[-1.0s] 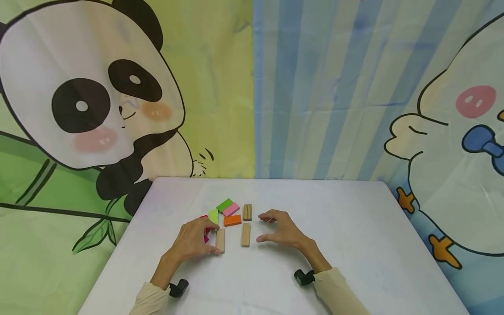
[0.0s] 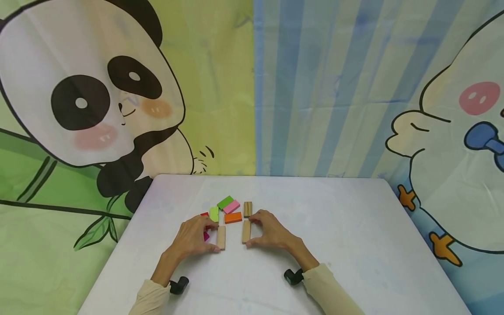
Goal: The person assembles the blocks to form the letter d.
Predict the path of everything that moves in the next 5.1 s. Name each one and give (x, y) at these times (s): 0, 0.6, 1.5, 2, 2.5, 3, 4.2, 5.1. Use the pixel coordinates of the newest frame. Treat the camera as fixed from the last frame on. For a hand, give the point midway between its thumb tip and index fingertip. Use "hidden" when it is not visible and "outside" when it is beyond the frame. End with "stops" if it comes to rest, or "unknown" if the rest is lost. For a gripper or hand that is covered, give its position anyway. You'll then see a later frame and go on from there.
plain wooden block: (221, 237) (225, 240) (259, 246) (280, 245) (296, 243) (301, 246) stops
plain wooden block: (247, 231) (250, 233) (287, 224) (293, 217) (296, 213) (297, 215) (299, 221) (300, 221)
left hand: (217, 239) (221, 243) (255, 247) (277, 247) (292, 245) (297, 247) stops
right hand: (245, 233) (248, 234) (285, 226) (292, 219) (296, 215) (297, 217) stops

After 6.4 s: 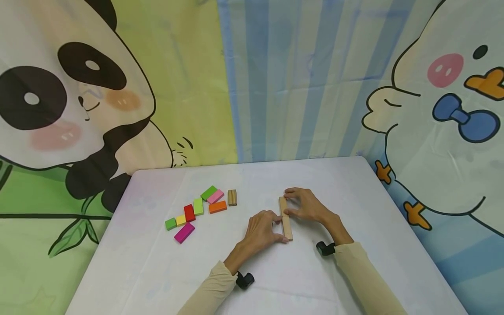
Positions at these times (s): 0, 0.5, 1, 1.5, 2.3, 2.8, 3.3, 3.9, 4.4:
striped wooden block: (232, 197) (232, 197) (232, 197) (232, 197) (232, 197) (232, 197) (232, 197) (243, 193) (257, 189)
left hand: (284, 231) (284, 230) (276, 225) (246, 208) (227, 197) (227, 198) (227, 198) (238, 193) (253, 190)
right hand: (283, 204) (282, 204) (283, 211) (283, 220) stops

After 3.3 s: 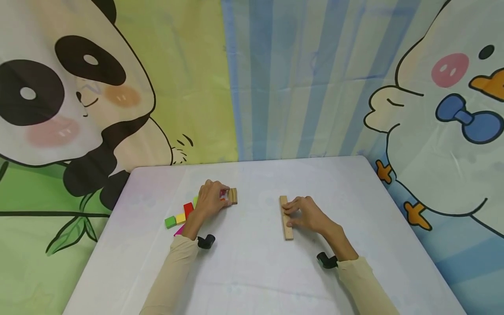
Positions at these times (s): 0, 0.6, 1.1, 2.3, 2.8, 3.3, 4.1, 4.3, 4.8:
striped wooden block: (232, 196) (243, 191) (258, 188) (276, 186) (278, 186) (281, 187) stops
left hand: (228, 196) (239, 192) (254, 188) (271, 186) (273, 185) (276, 186) stops

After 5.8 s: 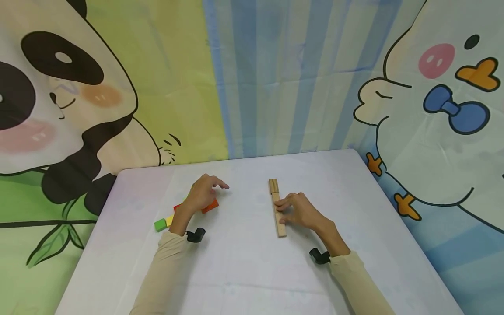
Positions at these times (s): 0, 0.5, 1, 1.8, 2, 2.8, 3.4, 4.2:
orange block: (210, 207) (207, 206) (212, 205) (240, 193) (245, 190) (257, 179) (259, 176) (265, 171)
left hand: (217, 191) (202, 201) (207, 204) (236, 195) (241, 191) (253, 180) (254, 176) (260, 171)

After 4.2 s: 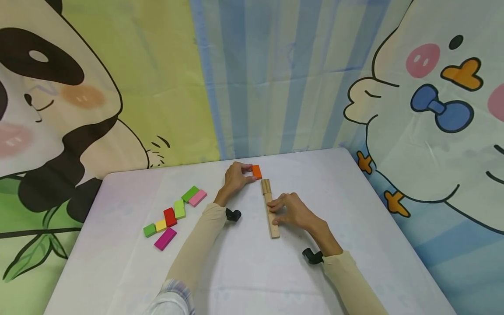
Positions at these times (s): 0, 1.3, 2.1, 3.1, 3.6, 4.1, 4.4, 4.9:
left hand: (252, 172) (257, 171) (258, 172) (253, 167) (249, 188) (254, 204) (238, 194) (200, 189)
right hand: (268, 216) (268, 216) (268, 217) (267, 215) (271, 203) (274, 206) stops

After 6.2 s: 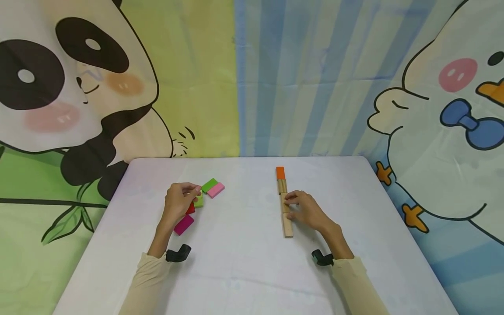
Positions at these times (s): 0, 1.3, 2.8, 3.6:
left hand: (197, 189) (187, 191) (198, 194) (212, 189)

